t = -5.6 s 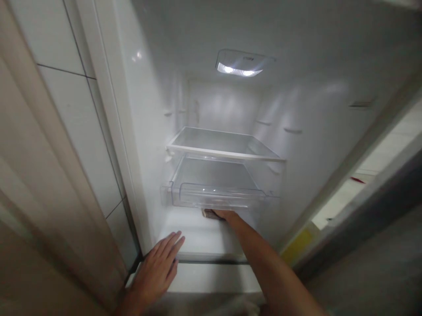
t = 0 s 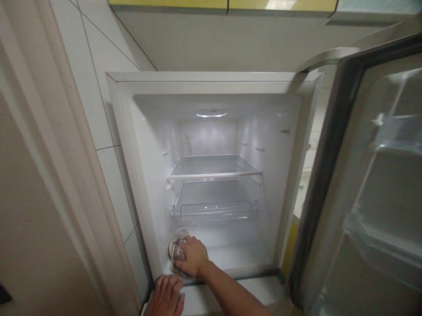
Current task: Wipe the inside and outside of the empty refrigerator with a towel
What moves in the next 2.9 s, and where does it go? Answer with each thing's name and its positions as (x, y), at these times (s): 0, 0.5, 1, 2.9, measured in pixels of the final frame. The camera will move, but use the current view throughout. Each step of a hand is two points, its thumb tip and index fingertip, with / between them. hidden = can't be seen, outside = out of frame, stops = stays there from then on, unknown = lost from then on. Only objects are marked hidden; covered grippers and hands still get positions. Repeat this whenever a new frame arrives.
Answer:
brown and beige patterned towel: (178, 251) (140, 183) (130, 166) (224, 276)
right hand: (172, 267)/(176, 250) (136, 211)/(136, 177) (124, 197)/(119, 172) (224, 301)/(216, 283)

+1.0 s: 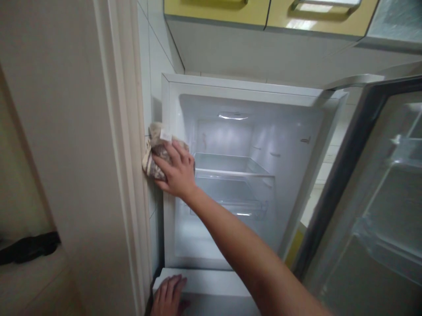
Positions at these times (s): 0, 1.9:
brown and beige patterned towel: (162, 154) (228, 265)
left hand: (177, 291)/(184, 280) (171, 272)/(171, 265)
right hand: (155, 180)/(153, 158) (228, 286)/(220, 270)

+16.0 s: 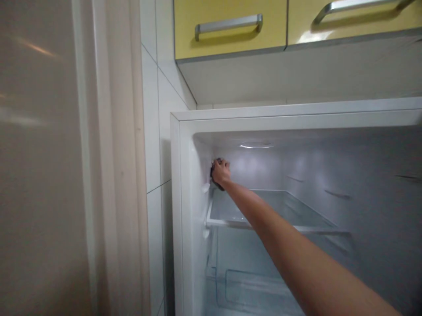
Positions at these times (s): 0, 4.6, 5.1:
brown and beige patterned towel: (217, 173) (320, 179) (294, 176)
right hand: (215, 168)/(214, 162) (302, 196)/(293, 191) (280, 185)/(274, 183)

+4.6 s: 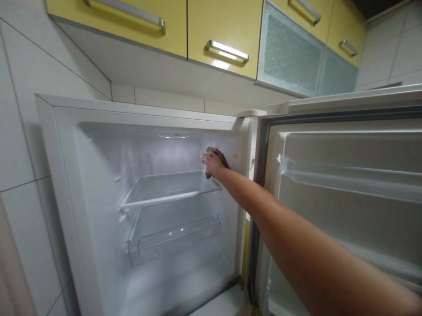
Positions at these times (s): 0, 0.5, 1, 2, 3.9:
brown and beige patterned towel: (215, 160) (205, 159) (205, 166) (170, 176) (197, 265)
right hand: (205, 172)/(202, 169) (196, 167)/(194, 165) (198, 174)/(199, 175) (155, 178)/(160, 176) (214, 224)/(187, 235)

